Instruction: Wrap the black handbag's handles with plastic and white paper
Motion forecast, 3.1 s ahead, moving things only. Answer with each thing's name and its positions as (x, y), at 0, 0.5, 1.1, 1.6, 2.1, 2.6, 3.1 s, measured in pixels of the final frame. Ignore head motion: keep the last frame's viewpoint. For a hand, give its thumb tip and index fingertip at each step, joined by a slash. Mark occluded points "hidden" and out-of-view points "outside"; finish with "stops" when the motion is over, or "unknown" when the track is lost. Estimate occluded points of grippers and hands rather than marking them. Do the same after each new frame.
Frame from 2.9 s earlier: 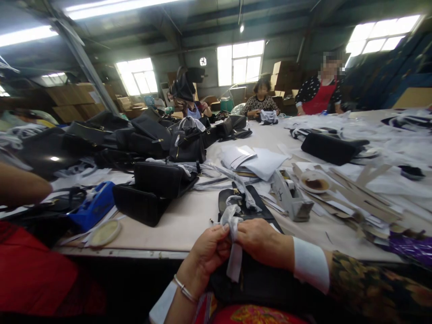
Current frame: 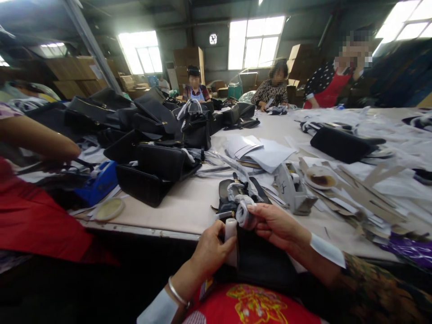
plastic-wrapped coiled handbag strap: (244, 213) (239, 217) (239, 215) (237, 218) (239, 216) (237, 215) (239, 212)
white foam wrapping strip: (231, 239) (220, 240) (229, 237) (233, 240) (237, 240) (238, 236) (239, 233)
left hand: (235, 237)/(229, 236) (222, 243)/(225, 242) (230, 235)/(232, 237) (234, 238)/(232, 242) (239, 238)/(237, 244) (239, 235)/(237, 246) (241, 234)/(240, 249)
right hand: (246, 208)/(249, 215) (239, 218)/(242, 225) (230, 235)/(231, 243) (236, 250)/(234, 257) (238, 252)/(234, 257) (243, 255)/(237, 252) (246, 249)/(246, 253)

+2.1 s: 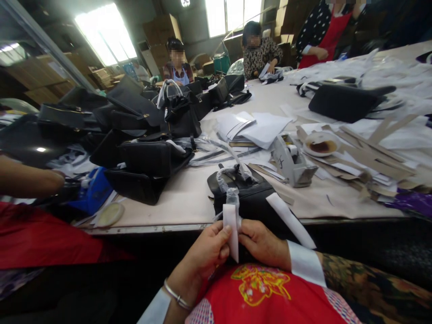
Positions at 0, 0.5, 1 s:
right hand: (237, 236)/(233, 242) (243, 238)/(237, 235) (244, 232)/(245, 236)

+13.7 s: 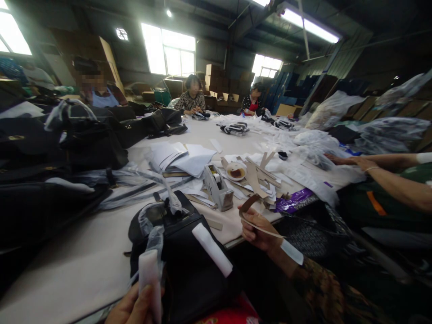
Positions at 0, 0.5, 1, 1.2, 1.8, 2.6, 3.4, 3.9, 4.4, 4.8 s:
plastic-wrapped coiled handbag strap: hidden hidden hidden (156, 250) (151, 256) (150, 254) (153, 256) (148, 274) (148, 278) (155, 276)
white foam wrapping strip: hidden hidden hidden (149, 280) (140, 290) (145, 294) (149, 294) (156, 289) (157, 291) (170, 285)
brown and white cardboard strip: (252, 221) (262, 225) (241, 256) (207, 296) (163, 292) (168, 304) outside outside outside (163, 316)
right hand: (243, 215)/(240, 211) (250, 218)/(245, 216) (231, 235)/(225, 215) (204, 300)/(207, 312) (168, 287)/(176, 298) (157, 295)/(163, 304) (154, 298)/(158, 310) (139, 317)/(146, 312) (132, 321)/(143, 305) (147, 298)/(154, 299)

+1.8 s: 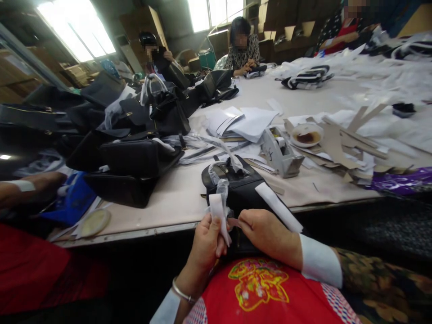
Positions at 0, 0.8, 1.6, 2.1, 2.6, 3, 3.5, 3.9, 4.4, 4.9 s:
plastic-wrapped coiled handbag strap: (223, 196) (222, 195) (224, 197) (221, 207) (222, 209) (227, 210) (223, 211) (227, 209) (226, 207) (227, 204)
white foam wrapping strip: (218, 215) (221, 218) (224, 220) (230, 218) (231, 219) (239, 218) (237, 224) (239, 227) stops
brown and white cardboard strip: (233, 222) (238, 230) (248, 244) (235, 252) (236, 256) (235, 236) (223, 234) (226, 230) (220, 226) (220, 223)
left hand: (218, 215)/(224, 224) (220, 220)/(225, 222) (225, 223)/(226, 223) (230, 231)/(230, 219) (232, 233)/(228, 219) (238, 243)/(231, 219) (221, 243)/(220, 226) (222, 228)/(227, 233) (222, 232)/(223, 228) (229, 226)/(226, 229)
right hand: (236, 220)/(243, 229) (230, 221)/(234, 229) (229, 222)/(232, 231) (221, 229)/(223, 229) (218, 230)/(221, 225) (223, 221)/(227, 224) (221, 223)/(222, 221) (224, 222)/(224, 219) (224, 216)/(224, 216) (225, 216)/(223, 215)

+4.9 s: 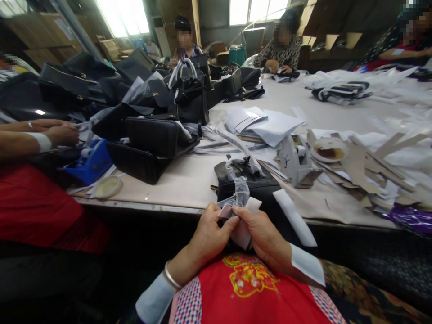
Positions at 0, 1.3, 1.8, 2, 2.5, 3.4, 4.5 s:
plastic-wrapped coiled handbag strap: (238, 197) (238, 195) (237, 193) (237, 194) (237, 192) (234, 207) (233, 212)
white foam wrapping strip: (246, 221) (243, 223) (241, 220) (241, 221) (241, 220) (235, 226) (239, 222)
brown and white cardboard strip: (227, 212) (229, 214) (253, 227) (255, 227) (249, 224) (232, 214) hidden
left hand: (235, 218)/(231, 220) (238, 221)/(240, 231) (244, 223)/(244, 221) (243, 224)/(242, 227) (244, 224)/(245, 222) (246, 233)/(243, 229) (248, 221)/(247, 228)
right hand: (234, 207)/(230, 206) (244, 223)/(242, 219) (247, 218)/(247, 220) (255, 232)/(257, 238) (259, 231)/(245, 225) (235, 216)/(242, 220) (238, 216)/(246, 218)

